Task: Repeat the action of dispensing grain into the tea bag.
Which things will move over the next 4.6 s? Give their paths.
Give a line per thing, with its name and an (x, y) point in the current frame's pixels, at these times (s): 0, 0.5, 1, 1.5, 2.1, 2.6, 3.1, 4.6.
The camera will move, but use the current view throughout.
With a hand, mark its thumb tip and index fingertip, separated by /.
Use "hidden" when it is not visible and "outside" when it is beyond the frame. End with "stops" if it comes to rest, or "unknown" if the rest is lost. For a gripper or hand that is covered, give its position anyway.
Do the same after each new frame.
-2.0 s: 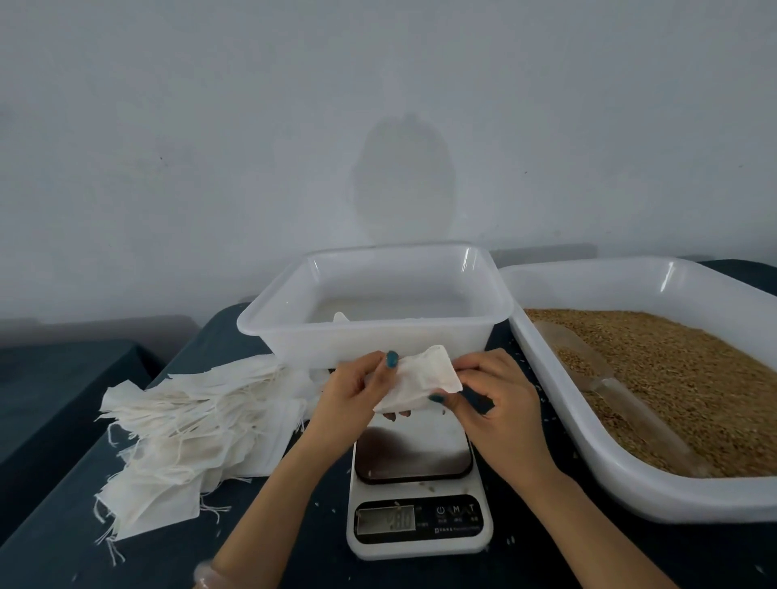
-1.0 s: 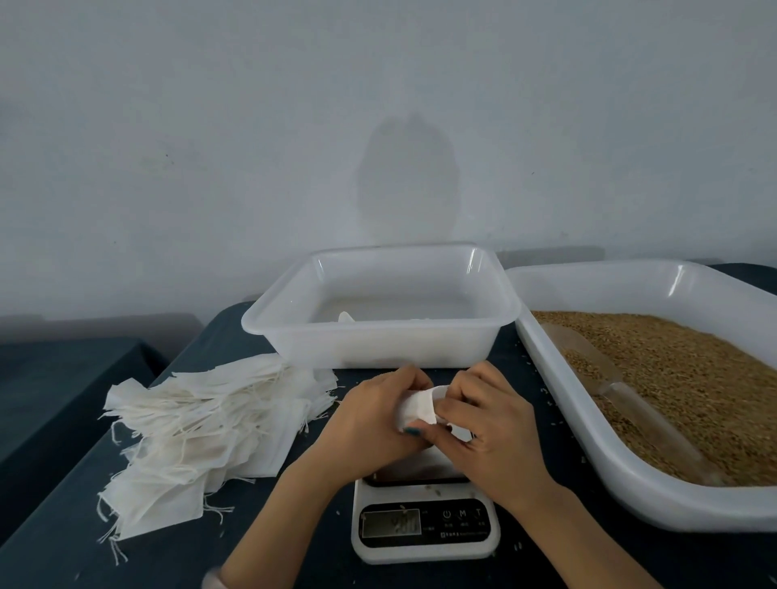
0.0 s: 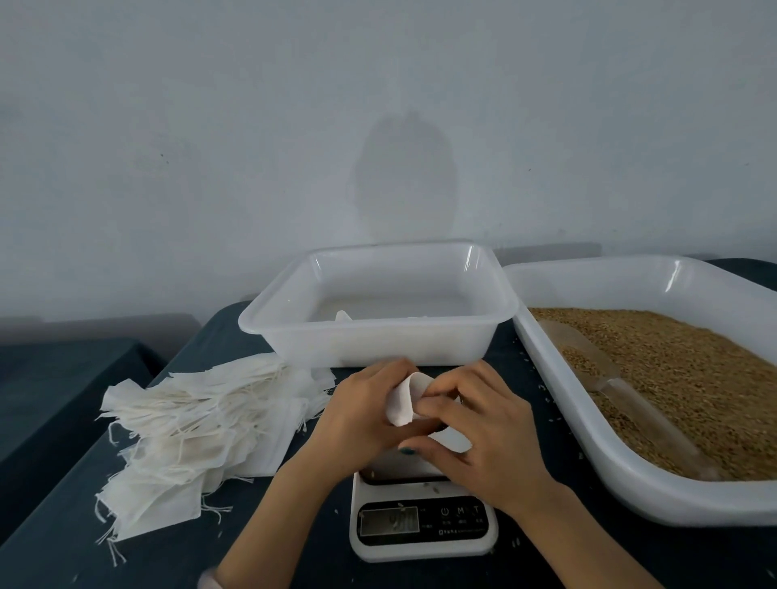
white drawstring tea bag: (408, 400) (400, 386) (396, 388) (396, 388) (396, 387) (382, 370) (383, 373) (390, 388)
clear plastic scoop: (609, 380) (609, 380) (611, 391) (599, 336) (587, 342) (607, 310) (525, 300) (469, 321)
left hand: (446, 418)/(417, 389) (426, 400)/(404, 371) (420, 400)/(401, 374) (419, 401)/(399, 374) (418, 396)/(397, 369) (412, 382)/(391, 363) (411, 383)/(391, 364) (417, 394)/(401, 369)
right hand: (402, 425)/(417, 407) (425, 391)/(420, 358) (612, 392)/(624, 388) (597, 345)/(603, 345) (575, 335)/(574, 326) (600, 314)/(602, 326) (527, 310)/(529, 305) (474, 316)/(461, 297)

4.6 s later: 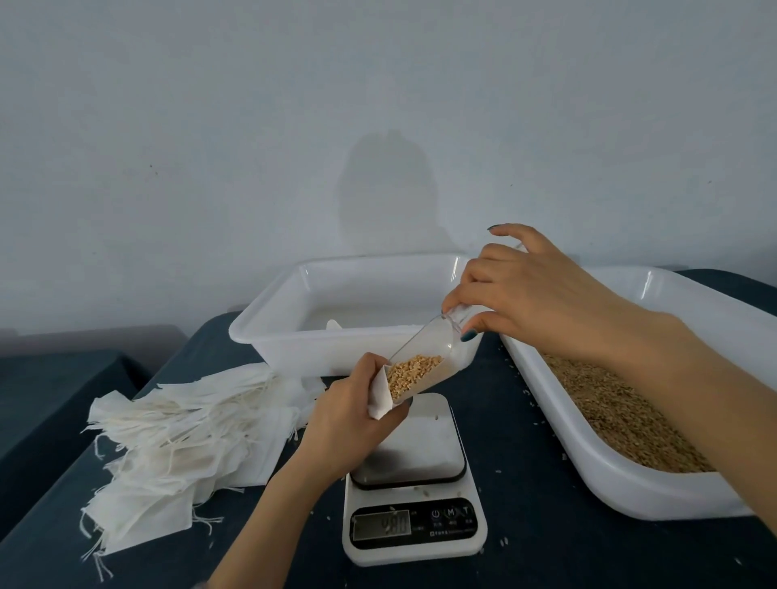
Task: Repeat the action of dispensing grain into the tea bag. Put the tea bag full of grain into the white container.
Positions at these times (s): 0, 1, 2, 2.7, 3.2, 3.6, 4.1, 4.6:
white drawstring tea bag: (381, 395) (377, 381) (402, 413) (393, 412) (396, 413) (399, 405) (289, 294) hidden
clear plastic scoop: (456, 328) (484, 340) (601, 386) stops
left hand: (407, 400)/(391, 376) (400, 379)/(394, 377) (385, 373)/(392, 383) (344, 356)/(348, 375) (360, 370)/(359, 390) (381, 368)/(382, 377) (284, 276)/(292, 277) (273, 324)/(280, 334)
right hand: (461, 324)/(449, 306) (491, 347)/(480, 337) (544, 339)/(560, 342) (465, 391)/(475, 395) (462, 398)/(474, 403) stops

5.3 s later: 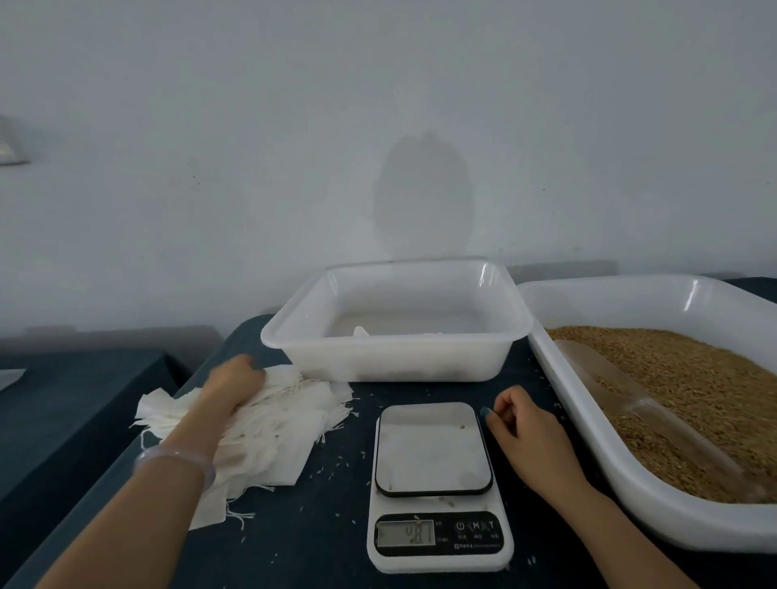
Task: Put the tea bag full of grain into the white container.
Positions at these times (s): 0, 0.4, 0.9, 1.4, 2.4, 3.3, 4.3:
white drawstring tea bag: hidden hidden (396, 397) (421, 425) (435, 408) (431, 423) (399, 406)
left hand: (252, 368)/(250, 364) (288, 367)/(284, 370) (384, 378)/(366, 400) (421, 403)/(417, 399) (423, 398)/(414, 386) (450, 446)/(440, 392) (397, 419)/(398, 397)
right hand: (484, 412)/(496, 417) (484, 412)/(496, 417) (466, 401)/(474, 401) (453, 418)/(448, 403) (444, 434)/(452, 406) (443, 431)/(443, 439) (626, 370)/(658, 374)

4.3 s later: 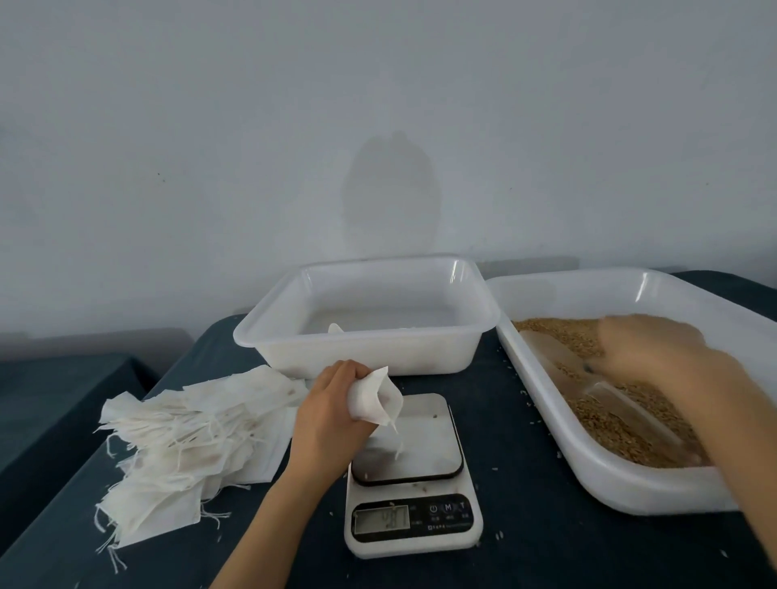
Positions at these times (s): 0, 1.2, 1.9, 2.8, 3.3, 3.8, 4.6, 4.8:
white drawstring tea bag: (374, 398) (374, 399) (371, 394) (381, 400) (388, 409) (385, 403) (378, 397) (374, 394)
clear plastic scoop: (592, 385) (572, 365) (566, 314) (487, 356) (465, 340) (464, 328) (485, 332) (499, 347)
left hand: (372, 412)/(372, 390) (368, 415)/(373, 386) (375, 413)/(383, 384) (394, 414)/(392, 383) (418, 423)/(399, 397) (408, 419)/(403, 388) (398, 409)/(397, 396) (394, 398)/(395, 400)
right hand: (583, 356)/(610, 358) (582, 374)/(581, 370) (585, 328)/(589, 344) (518, 351)/(485, 337) (490, 329)/(459, 314) (494, 311)/(460, 299) (518, 320)/(486, 318) (528, 351)/(499, 338)

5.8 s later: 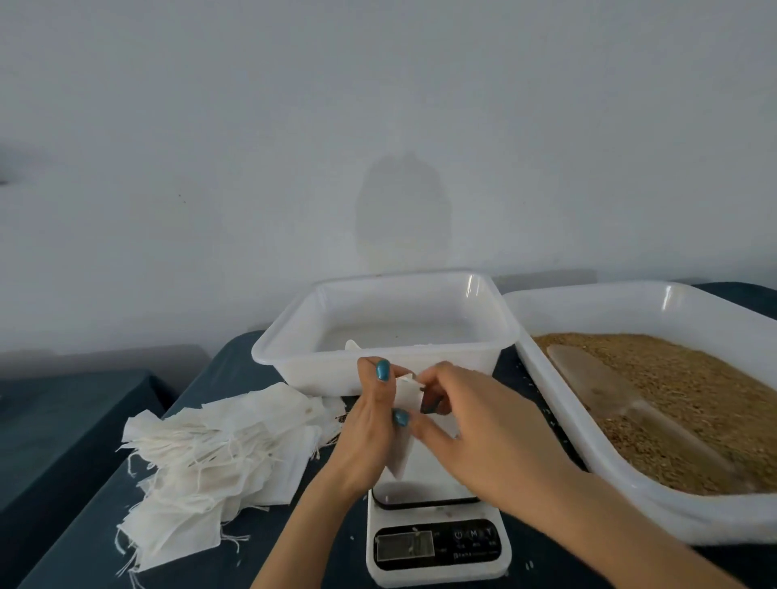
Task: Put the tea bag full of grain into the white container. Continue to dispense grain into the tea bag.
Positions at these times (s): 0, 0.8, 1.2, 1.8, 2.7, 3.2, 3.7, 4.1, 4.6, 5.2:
white drawstring tea bag: (404, 423) (435, 399) (418, 432) (416, 431) (394, 419) (352, 329) (362, 339) (369, 347) stops
left hand: (387, 363)/(413, 383) (414, 372)/(408, 383) (397, 402)/(398, 400) (370, 393)/(372, 391) (382, 401)/(381, 392) (351, 301)/(348, 298) (380, 345)/(384, 347) (314, 324)/(306, 339) (297, 416)/(298, 403) (372, 370)/(364, 386)
right hand: (392, 414)/(403, 386) (451, 345)/(445, 343) (453, 393)/(451, 389) (479, 399)/(483, 416) (478, 398)/(482, 412) (477, 396)/(482, 417) (477, 396)/(481, 415) (479, 396)/(482, 415) (475, 402)/(478, 415) (466, 400)/(472, 414)

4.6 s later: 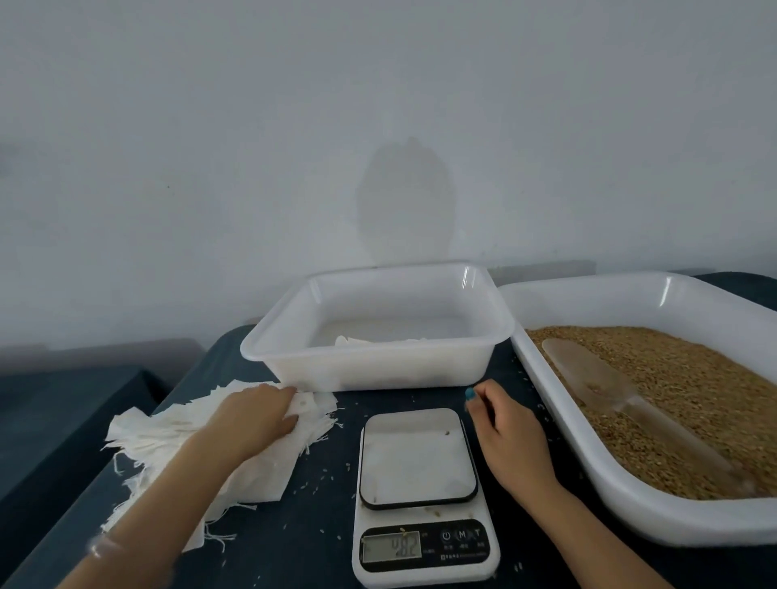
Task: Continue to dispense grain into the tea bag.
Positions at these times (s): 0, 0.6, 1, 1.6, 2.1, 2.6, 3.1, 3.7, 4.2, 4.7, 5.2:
white drawstring tea bag: hidden (365, 383) (416, 392) (426, 416) (424, 399) (417, 407) (405, 432) (402, 412) (409, 425) (408, 424) (418, 425)
left hand: (288, 412)/(288, 399) (361, 366)/(353, 382) (415, 403)/(402, 397) (446, 429)/(426, 382) (422, 414)/(408, 383) (427, 413)/(414, 383) (423, 436)/(428, 391) (403, 411)/(396, 416) (434, 446)/(428, 382) (434, 437)/(415, 415) (413, 451)/(412, 406)
right hand: (467, 398)/(470, 412) (457, 396)/(463, 411) (436, 404)/(440, 384) (443, 399)/(439, 397) (452, 398)/(456, 390) (428, 415)/(432, 404) (422, 420)/(420, 416) (411, 433)/(417, 412) (407, 441)/(414, 433) (426, 419)/(413, 419) (401, 441)/(432, 429)

